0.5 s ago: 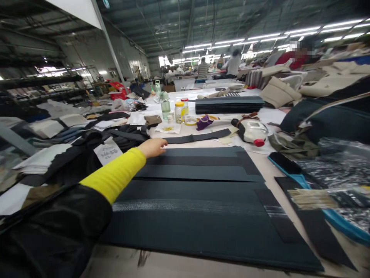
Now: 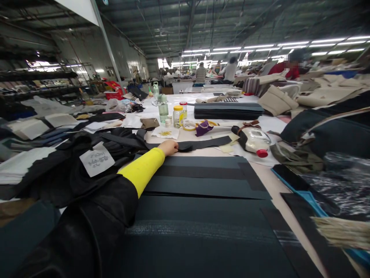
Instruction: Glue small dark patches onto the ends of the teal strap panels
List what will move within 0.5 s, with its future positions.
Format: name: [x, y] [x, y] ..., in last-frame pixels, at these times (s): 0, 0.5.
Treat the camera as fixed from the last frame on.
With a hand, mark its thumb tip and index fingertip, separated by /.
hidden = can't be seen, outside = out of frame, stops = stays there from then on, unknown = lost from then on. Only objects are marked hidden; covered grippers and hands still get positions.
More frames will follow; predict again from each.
long dark webbing strip: [194, 145] [221, 146]
left hand: [180, 152]/[177, 150] [207, 159]/[204, 159]

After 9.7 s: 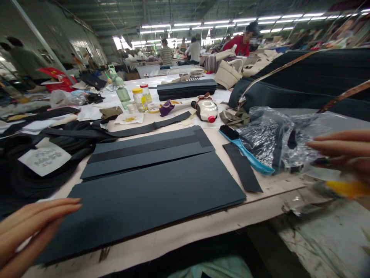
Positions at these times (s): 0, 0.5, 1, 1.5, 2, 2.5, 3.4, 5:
yellow-handled glue brush: [267, 188] [263, 178] [259, 166] [270, 169] [275, 188] [311, 194] [302, 207] hidden
small dark patch: hidden hidden hidden hidden hidden hidden [229, 176] [217, 175]

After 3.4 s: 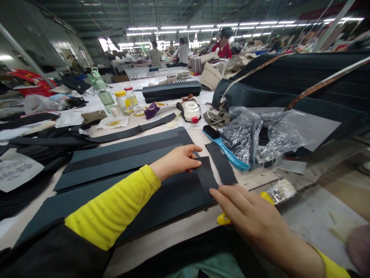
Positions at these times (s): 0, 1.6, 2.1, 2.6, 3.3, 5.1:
yellow-handled glue brush: [263, 201] hidden hidden hidden [118, 176] hidden
small dark patch: [206, 176] [197, 175] stops
left hand: [201, 164]/[204, 152] [136, 169]/[143, 165] [112, 140]/[117, 135] [13, 256]/[40, 204] [16, 253]/[40, 206] [86, 161]/[92, 154]

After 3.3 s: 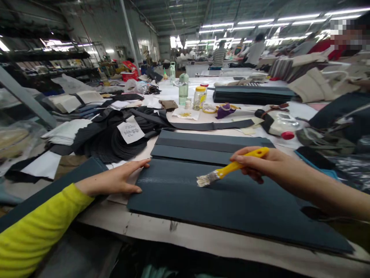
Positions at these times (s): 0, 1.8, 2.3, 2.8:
yellow-handled glue brush: [232, 167] hidden hidden [332, 128]
long dark webbing strip: [211, 126] [211, 126] [213, 125] [228, 119]
left hand: [140, 187]/[150, 161] [181, 139]/[181, 135] [200, 131]/[197, 130] [219, 123]/[218, 125]

